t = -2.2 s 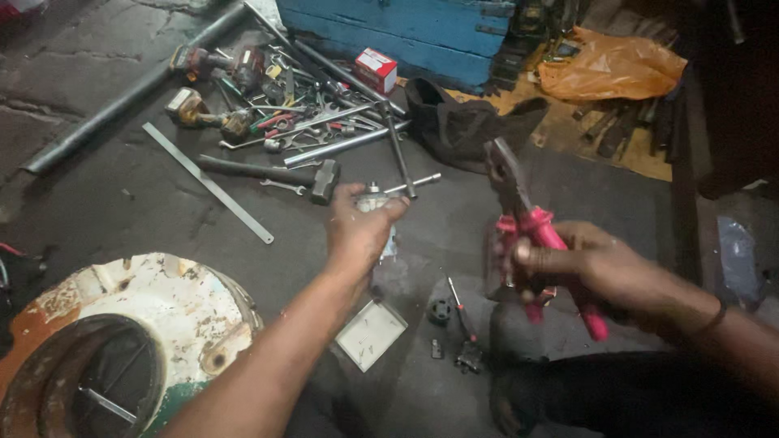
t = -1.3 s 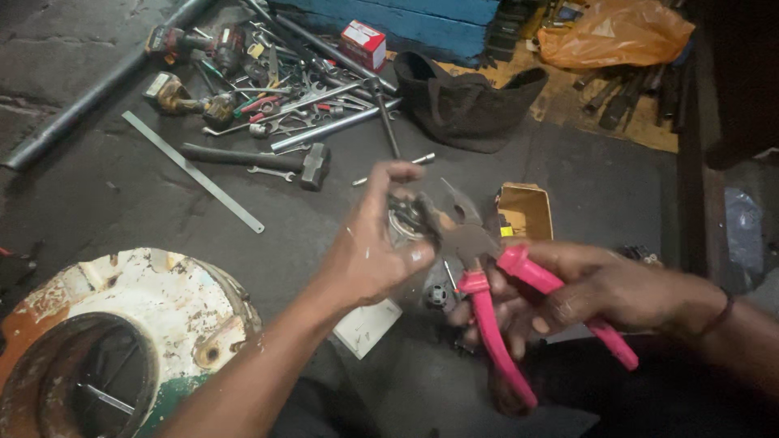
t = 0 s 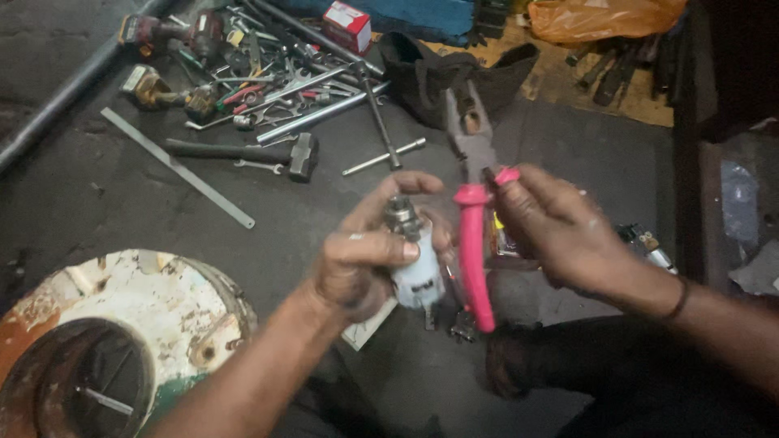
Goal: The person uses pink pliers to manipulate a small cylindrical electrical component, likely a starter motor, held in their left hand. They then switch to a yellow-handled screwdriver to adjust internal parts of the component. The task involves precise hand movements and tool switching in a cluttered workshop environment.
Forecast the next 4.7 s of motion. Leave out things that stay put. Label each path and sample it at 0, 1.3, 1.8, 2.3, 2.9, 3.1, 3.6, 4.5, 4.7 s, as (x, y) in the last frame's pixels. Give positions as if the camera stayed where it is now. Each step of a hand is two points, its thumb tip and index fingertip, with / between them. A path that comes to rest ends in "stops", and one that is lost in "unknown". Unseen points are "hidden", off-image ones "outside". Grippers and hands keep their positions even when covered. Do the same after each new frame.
pink-handled pliers: (482, 174) (463, 288) (478, 163) (475, 161) (448, 189) (452, 198) (463, 193) (480, 223) (484, 237)
small cylindrical motor: (414, 258) (421, 264) (365, 208) (362, 202) (366, 210) (370, 217) (372, 216) (398, 244) (406, 250)
left hand: (406, 254)/(436, 185) (426, 258)/(444, 193) (386, 231)/(361, 155) (383, 225)/(363, 151) (379, 232)/(373, 156) (383, 240)/(382, 164) (386, 245)/(390, 163) (438, 296)/(415, 174) (459, 272)/(434, 193)
right hand: (506, 192)/(488, 204) (466, 318)/(457, 309) (510, 242)/(477, 208) (496, 229)/(468, 216) (498, 248)/(469, 197) (506, 257)/(478, 231) (534, 250)/(486, 219) (500, 260)/(502, 172) (520, 277)/(491, 203)

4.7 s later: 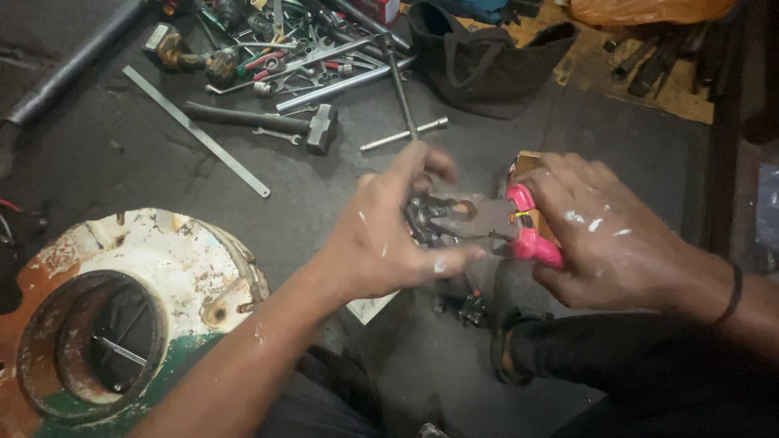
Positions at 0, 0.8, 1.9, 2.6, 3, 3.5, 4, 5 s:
pink-handled pliers: (504, 220) (506, 227) (501, 244) (514, 235) (511, 244) (512, 240) (507, 244) (518, 208)
small cylindrical motor: (425, 225) (428, 233) (432, 232) (440, 257) (446, 262) (445, 270) (447, 273) (436, 241)
left hand: (479, 252)/(459, 169) (464, 269)/(452, 207) (485, 259)/(469, 229) (478, 296)/(473, 235) (488, 296)/(476, 243) (488, 317)/(475, 243) (503, 338)/(481, 229) (487, 287)/(460, 191)
right hand: (537, 264)/(515, 186) (531, 272)/(502, 181) (509, 294)/(491, 212) (554, 244)/(517, 179) (529, 257)/(504, 194) (543, 260)/(494, 166) (529, 256)/(498, 157) (531, 264)/(493, 224)

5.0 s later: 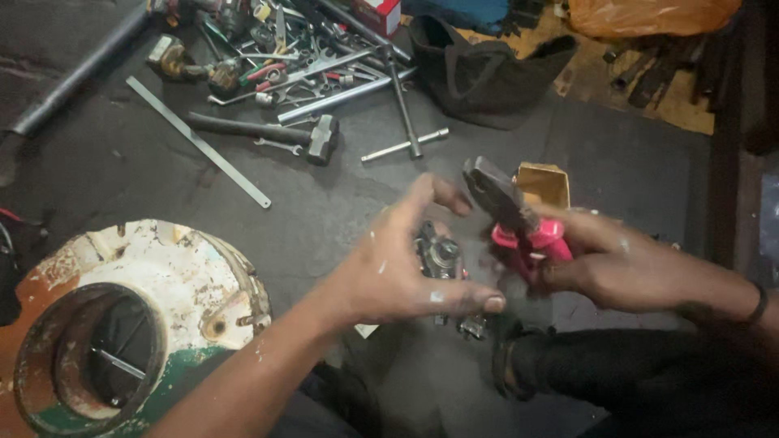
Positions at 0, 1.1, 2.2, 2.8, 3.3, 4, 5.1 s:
pink-handled pliers: (520, 223) (499, 229) (488, 225) (512, 167) (522, 171) (508, 198) (475, 233)
small cylindrical motor: (437, 258) (427, 254) (412, 224) (433, 276) (424, 281) (395, 261) (408, 228)
left hand: (490, 306)/(461, 208) (463, 301)/(476, 192) (439, 256)/(425, 162) (476, 257)/(468, 206) (465, 271)/(460, 214) (439, 238)/(407, 205) (421, 265)/(411, 158)
right hand: (533, 279)/(495, 239) (524, 251)/(468, 179) (526, 281)/(485, 220) (520, 207)/(531, 156) (567, 219)/(525, 181) (552, 319)/(453, 238) (509, 293)/(485, 191)

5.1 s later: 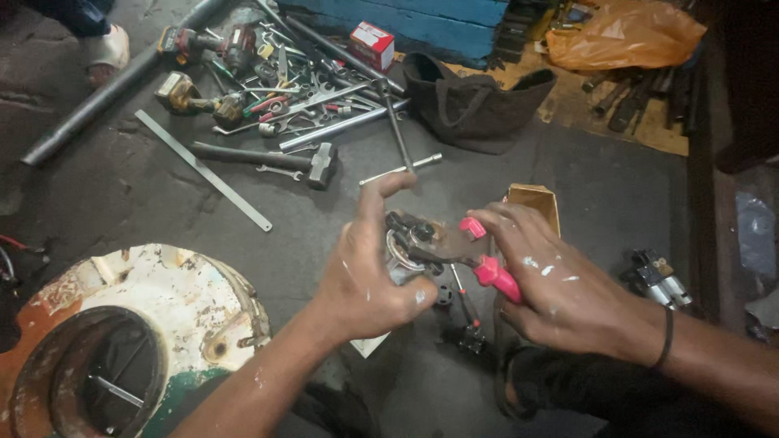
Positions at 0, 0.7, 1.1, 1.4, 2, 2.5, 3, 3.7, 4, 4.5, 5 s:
pink-handled pliers: (470, 248) (479, 243) (494, 238) (494, 233) (489, 232) (487, 241) (499, 253) (503, 262) (508, 266) (503, 275) (499, 263)
small cylindrical motor: (408, 243) (413, 246) (419, 245) (427, 244) (419, 256) (417, 268) (425, 279) (434, 281) (431, 294) (437, 299) (435, 292)
left hand: (421, 278)/(409, 179) (437, 276)/(418, 166) (442, 276)/(422, 168) (443, 278)/(434, 173) (439, 286)/(428, 178) (435, 294)/(429, 184) (440, 315)/(450, 195) (455, 319)/(456, 217) (455, 330)/(471, 221) (470, 330)/(477, 234) (474, 331)/(490, 227)
right hand: (504, 304)/(477, 209) (512, 306)/(480, 212) (519, 293)/(497, 197) (522, 285)/(503, 192) (523, 261)/(501, 197) (507, 283)/(496, 197) (507, 279)/(507, 211) (526, 291)/(501, 222) (544, 276)/(511, 220) (533, 298)/(503, 233) (531, 300)/(494, 236)

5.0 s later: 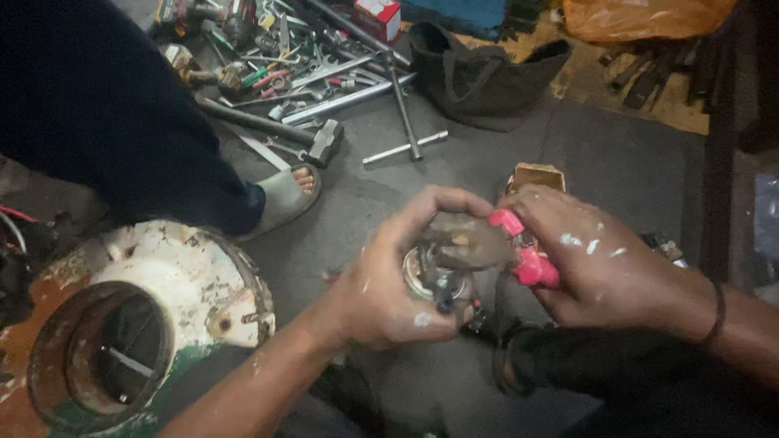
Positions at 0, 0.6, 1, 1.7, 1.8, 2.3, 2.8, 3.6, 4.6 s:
pink-handled pliers: (502, 245) (504, 231) (505, 221) (504, 238) (504, 237) (508, 237) (504, 237) (502, 242) (495, 228)
small cylindrical motor: (432, 273) (409, 256) (403, 251) (408, 269) (408, 272) (407, 263) (407, 264) (409, 280) (405, 264)
left hand: (471, 313)/(491, 207) (424, 298)/(430, 189) (421, 289)/(430, 178) (410, 301)/(432, 192) (403, 298)/(431, 199) (410, 297)/(422, 190) (405, 292)/(418, 190) (403, 316)/(428, 211) (407, 294)/(411, 208)
right hand: (532, 282)/(497, 217) (519, 297)/(479, 228) (566, 252)/(523, 162) (552, 224)/(532, 175) (537, 214)/(531, 170) (547, 226)/(521, 177) (547, 227)/(516, 179) (557, 240)/(510, 192) (502, 246)/(502, 175)

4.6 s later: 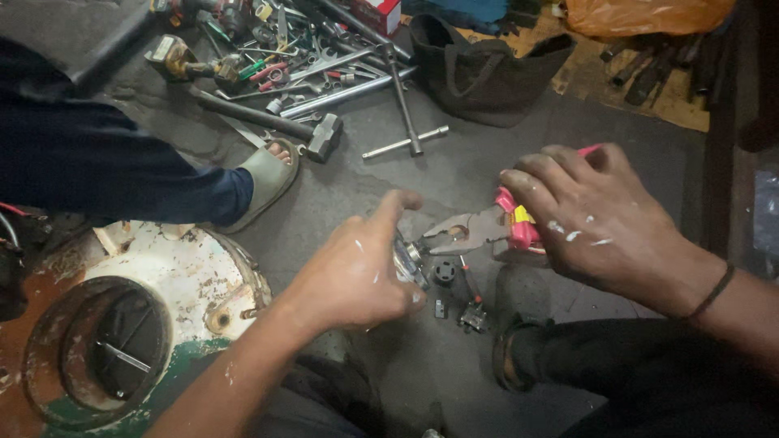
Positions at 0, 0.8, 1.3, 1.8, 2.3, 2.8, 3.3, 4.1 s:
pink-handled pliers: (499, 224) (493, 243) (492, 249) (495, 236) (493, 236) (497, 249) (502, 238) (505, 210)
small cylindrical motor: (408, 260) (406, 270) (406, 290) (404, 273) (406, 269) (414, 290) (421, 277) (405, 240)
left hand: (411, 290)/(414, 203) (403, 295)/(411, 205) (396, 311)/(417, 211) (402, 301)/(416, 195) (405, 299)/(419, 201) (414, 320)/(436, 213) (422, 303)/(435, 211) (425, 274)/(409, 184)
right hand: (506, 242)/(506, 171) (544, 242)/(506, 196) (531, 243)/(500, 199) (533, 232)/(508, 189) (533, 235)/(512, 183) (532, 249)/(504, 192) (520, 243)/(510, 186) (550, 244)/(528, 174)

